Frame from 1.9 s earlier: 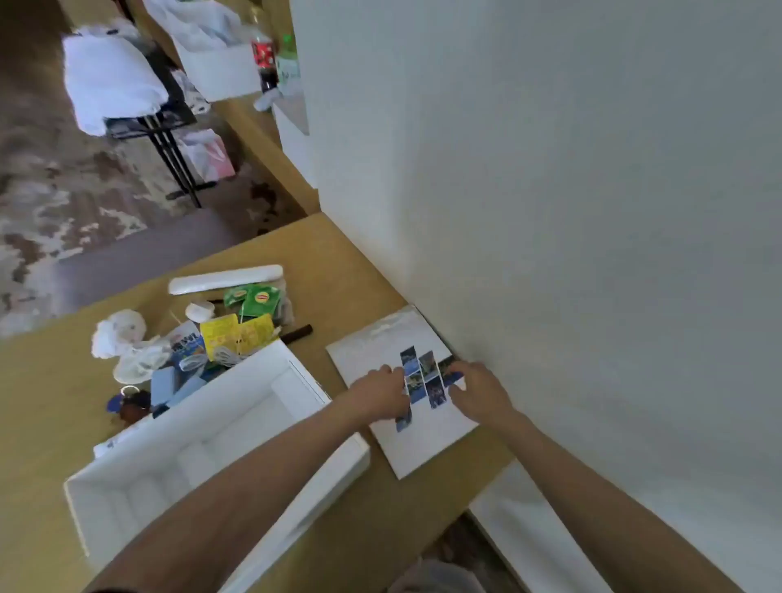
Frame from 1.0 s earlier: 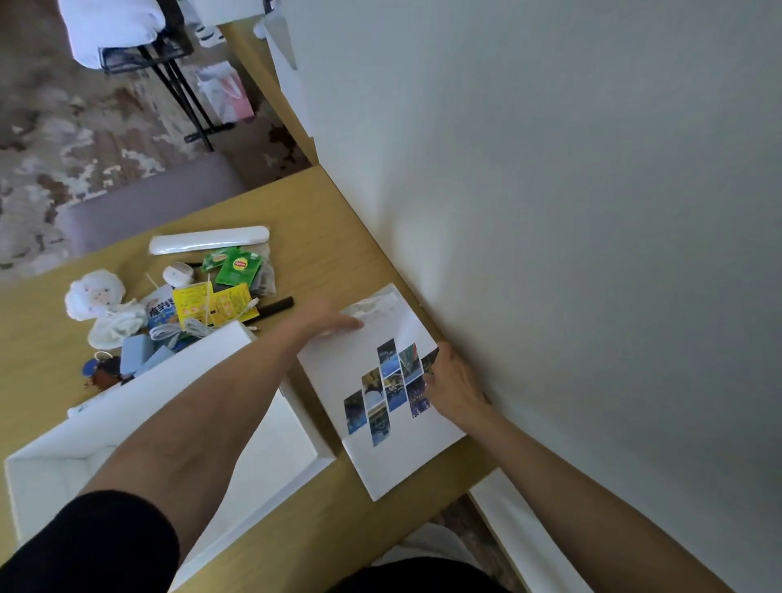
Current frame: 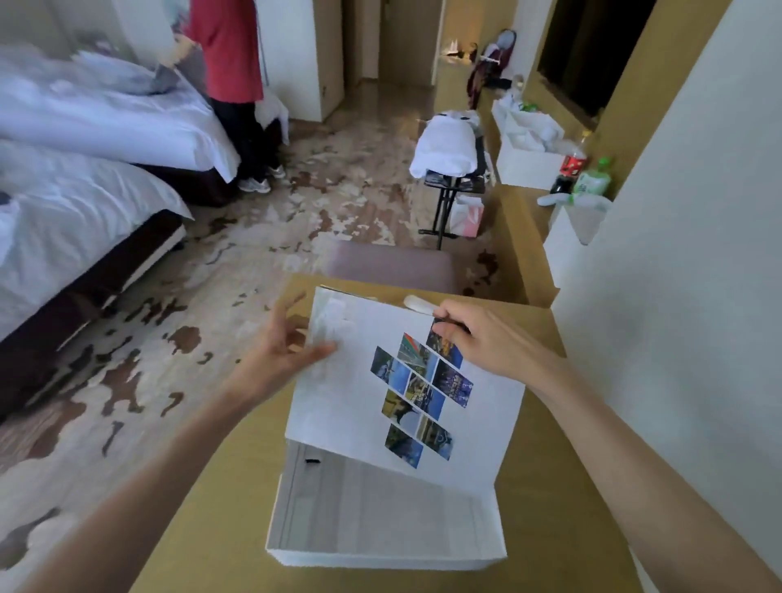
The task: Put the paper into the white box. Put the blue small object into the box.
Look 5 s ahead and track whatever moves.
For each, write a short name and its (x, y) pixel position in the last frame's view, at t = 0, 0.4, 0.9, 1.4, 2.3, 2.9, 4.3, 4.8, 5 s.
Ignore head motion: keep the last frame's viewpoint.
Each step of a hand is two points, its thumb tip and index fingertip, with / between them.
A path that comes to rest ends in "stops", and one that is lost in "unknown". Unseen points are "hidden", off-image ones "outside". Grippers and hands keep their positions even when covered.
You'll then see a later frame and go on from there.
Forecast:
white paper with photo collage: (407, 389) (383, 460) (382, 482) (383, 480) stops
small light blue block: (364, 364) (364, 364) (364, 364) (364, 364) (364, 364) (366, 361) (346, 504) (327, 524) (316, 534)
small light blue block: (377, 379) (377, 379) (377, 379) (377, 379) (377, 379) (370, 382) (401, 483) (373, 520) (372, 526)
left hand: (333, 346)/(313, 298) (334, 391)/(333, 382) (324, 428)/(345, 406) (326, 512)/(352, 433) (317, 347)/(339, 344) (374, 362)/(359, 349) (335, 508)/(343, 485) (322, 526)/(332, 497) (318, 522)/(326, 506)
right hand: (436, 327)/(439, 334) (388, 387)/(393, 394) (404, 438)/(402, 401) (415, 514)/(407, 435) (403, 367)/(397, 358) (378, 383)/(376, 375) (401, 498)/(410, 485) (372, 525)/(368, 503) (370, 541)/(369, 513)

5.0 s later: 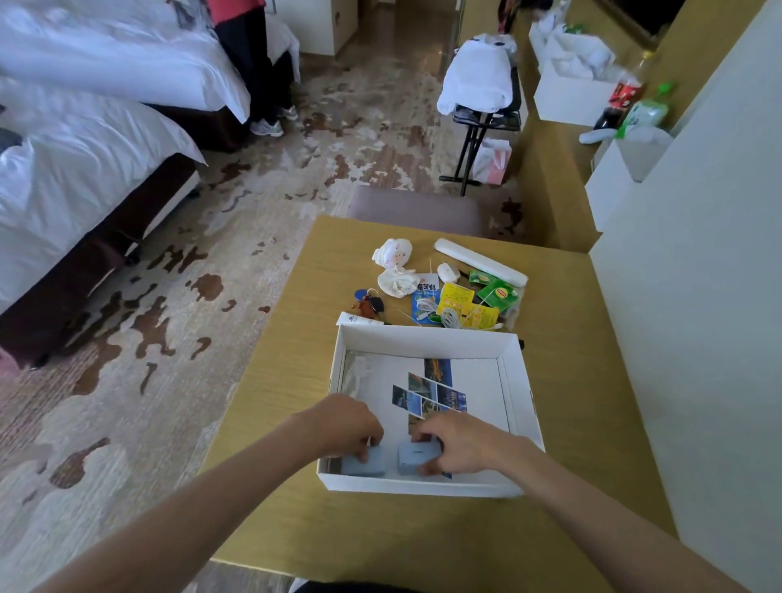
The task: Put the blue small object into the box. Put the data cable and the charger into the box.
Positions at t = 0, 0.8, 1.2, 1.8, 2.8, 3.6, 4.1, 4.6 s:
small light blue block: (364, 461) (348, 464) (343, 463) (352, 467) stops
small light blue block: (418, 456) (388, 465) (386, 463) (397, 470) stops
coiled white cable: (450, 318) (450, 318) (450, 318) (450, 318) (475, 282) (484, 299) (425, 369) (407, 372)
coiled white cable: (425, 306) (425, 306) (425, 306) (425, 306) (432, 292) (436, 279) (392, 306) (372, 343)
left hand: (365, 451)/(372, 437) (349, 445)/(347, 444) (347, 443)/(345, 446) (368, 322)/(380, 315) (437, 304)/(436, 300) (419, 291)/(433, 266) (378, 319)/(379, 298) (358, 355)/(363, 333)
right hand: (417, 470)/(414, 445) (393, 462)/(389, 451) (395, 464)/(384, 450) (467, 326)/(454, 316) (466, 290)/(479, 289) (472, 317)/(487, 313) (428, 375)/(430, 364) (419, 400)/(427, 371)

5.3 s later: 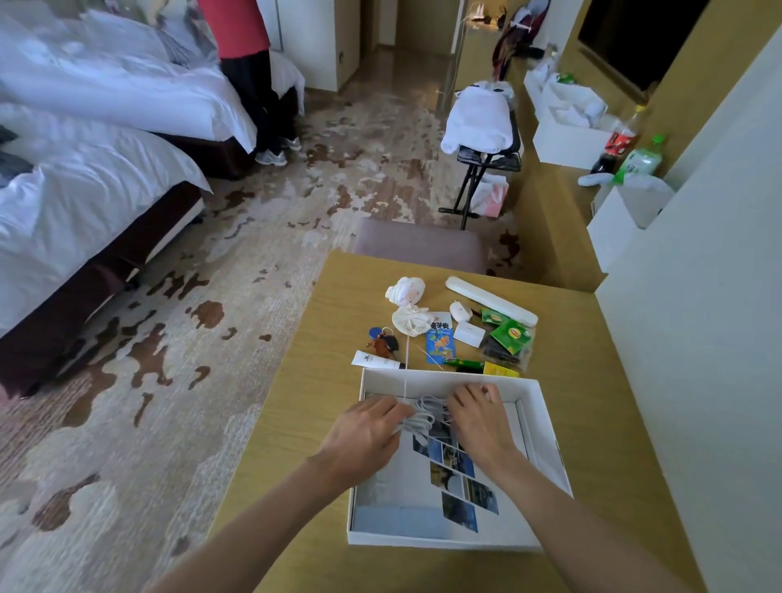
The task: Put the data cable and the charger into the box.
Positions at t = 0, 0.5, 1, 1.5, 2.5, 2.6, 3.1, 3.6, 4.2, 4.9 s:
coiled white cable: (437, 410) (457, 410) (470, 410) (456, 412) (440, 409) stops
coiled white cable: (415, 422) (439, 419) (460, 418) (451, 428) (441, 425) stops
coiled white cable: (468, 376) (468, 376) (468, 376) (468, 376) (468, 376) (468, 376) (450, 384) (450, 351) (459, 423) (445, 435)
white tube with black cap: (378, 361) (378, 361) (378, 361) (378, 361) (378, 361) (378, 361) (391, 368) (400, 335) (405, 389) (423, 457)
left hand: (397, 433)/(411, 414) (418, 417)/(431, 398) (458, 423)/(462, 405) (438, 422)/(435, 410) (409, 341)/(415, 338) (403, 342)/(412, 336) (391, 367)/(396, 356) (404, 339)/(401, 328) (413, 400)/(409, 387) (423, 468)/(416, 445)
right hand: (461, 439)/(455, 419) (484, 444)/(463, 427) (476, 420)/(473, 407) (472, 425)/(476, 430) (491, 349)/(486, 351) (484, 349)/(480, 352) (456, 384)/(458, 377) (449, 357)/(455, 356) (458, 436)/(469, 429) (450, 461)/(447, 439)

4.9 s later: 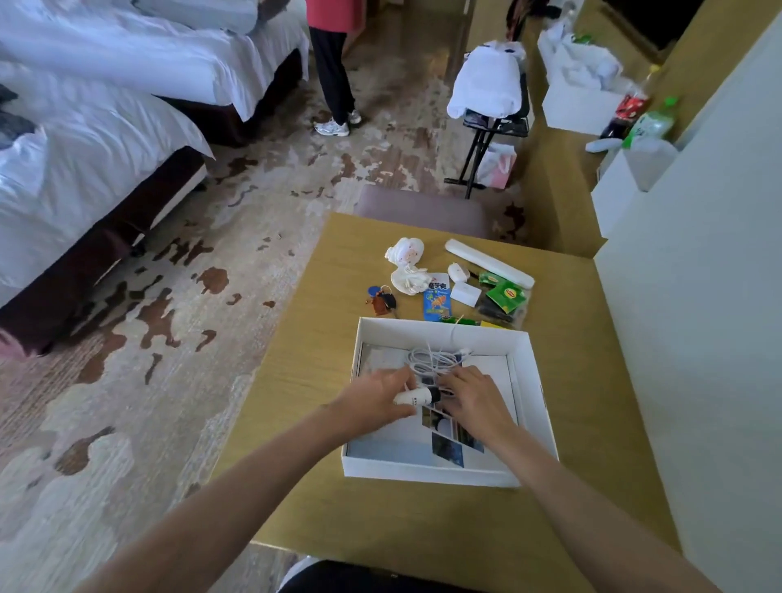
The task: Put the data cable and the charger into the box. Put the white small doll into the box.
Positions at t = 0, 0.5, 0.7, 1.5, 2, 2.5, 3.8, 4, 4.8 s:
coiled white cable: (437, 383) (450, 393) (438, 392) stops
white tube with black cap: (415, 397) (439, 424) (424, 414) stops
small white plush doll: (407, 265) (407, 265) (407, 265) (406, 263) (411, 263) (458, 235) (437, 303) (432, 300) (423, 279)
left hand: (415, 407)/(409, 387) (432, 427)/(433, 410) (441, 385)/(438, 386) (380, 263)/(382, 262) (409, 253)/(402, 254) (435, 235)/(438, 234) (429, 304)/(427, 308) (425, 297)/(425, 304) (408, 279)/(405, 291)
right hand: (441, 404)/(439, 384) (474, 390)/(469, 382) (485, 362)/(479, 354) (406, 283)/(410, 279) (424, 270)/(428, 274) (486, 240)/(482, 232) (436, 316)/(449, 267) (428, 312)/(430, 260) (406, 284)/(423, 238)

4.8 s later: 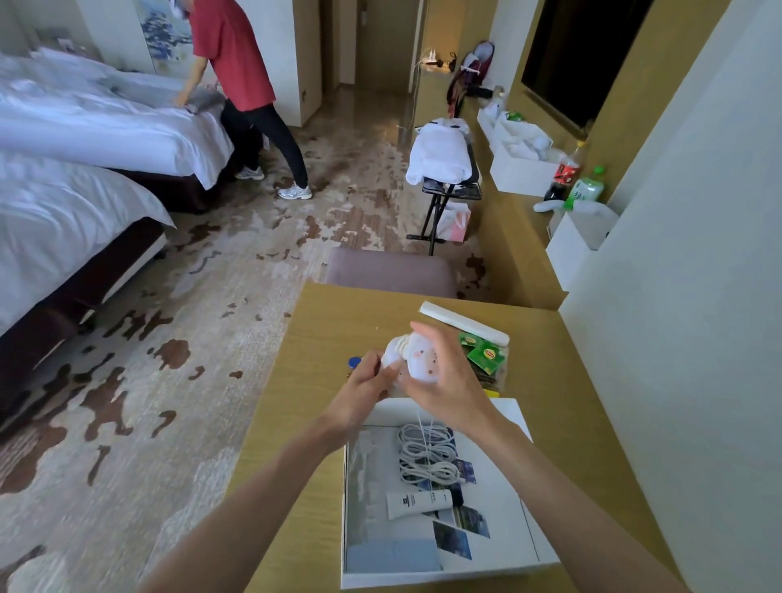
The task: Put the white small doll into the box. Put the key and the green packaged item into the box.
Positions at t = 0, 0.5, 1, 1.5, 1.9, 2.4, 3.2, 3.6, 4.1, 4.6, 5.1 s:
small white plush doll: (412, 361) (416, 359) (399, 365) (399, 374) (397, 393) (368, 446) (376, 447) stops
bunch of keys with blue tag: (356, 363) (356, 363) (356, 363) (356, 363) (356, 363) (356, 363) (356, 363) (367, 379) (381, 347) (403, 421) (386, 519)
long green snack stick: (444, 387) (444, 387) (444, 387) (444, 387) (444, 387) (444, 387) (444, 387) (437, 385) (458, 344) (493, 423) (438, 487)
left hand: (397, 363)/(394, 375) (397, 354)/(400, 360) (385, 363)/(394, 369) (378, 361)/(388, 367) (387, 379)/(390, 370) (357, 411)/(355, 394) (360, 356)/(361, 358) (362, 359)/(367, 359) (380, 339)/(383, 345) (409, 385)/(411, 398) (406, 501)/(404, 487)
right hand: (397, 371)/(410, 322) (418, 362)/(416, 320) (389, 368)/(390, 324) (400, 372)/(403, 331) (392, 390)/(398, 379) (362, 435)/(379, 442) (448, 369)/(445, 369) (444, 388)/(442, 385) (455, 349)/(454, 341) (479, 404)/(479, 400) (466, 502)/(443, 492)

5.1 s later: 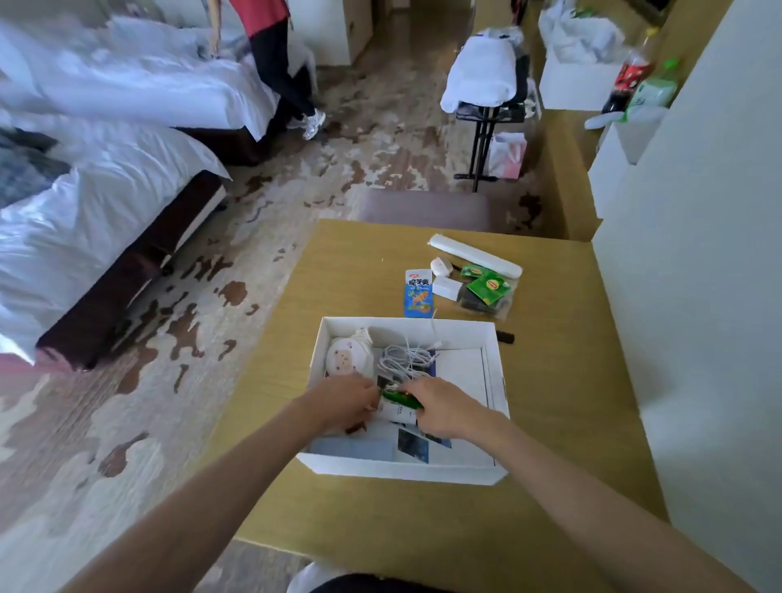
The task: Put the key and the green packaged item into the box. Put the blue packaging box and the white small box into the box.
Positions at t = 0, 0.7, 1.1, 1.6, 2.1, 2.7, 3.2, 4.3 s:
long green snack stick: (402, 399) (412, 425) stops
blue snack packet: (418, 293) (418, 293) (418, 293) (418, 293) (405, 288) (388, 302) (372, 381) (387, 402)
white box-shaped charger: (446, 287) (446, 287) (446, 287) (445, 286) (440, 285) (442, 317) (423, 447) (415, 452)
left hand: (369, 407)/(372, 397) (343, 401)/(344, 397) (392, 303)/(398, 309) (426, 293)/(405, 275) (410, 293)/(397, 283) (398, 305)/(391, 298) (378, 385)/(370, 378) (392, 396)/(404, 375)
right hand: (424, 412)/(405, 403) (411, 396)/(392, 385) (479, 300)/(473, 298) (455, 280)/(455, 276) (436, 283)/(445, 281) (438, 330)/(438, 305) (427, 456)/(419, 439) (418, 391)/(427, 369)

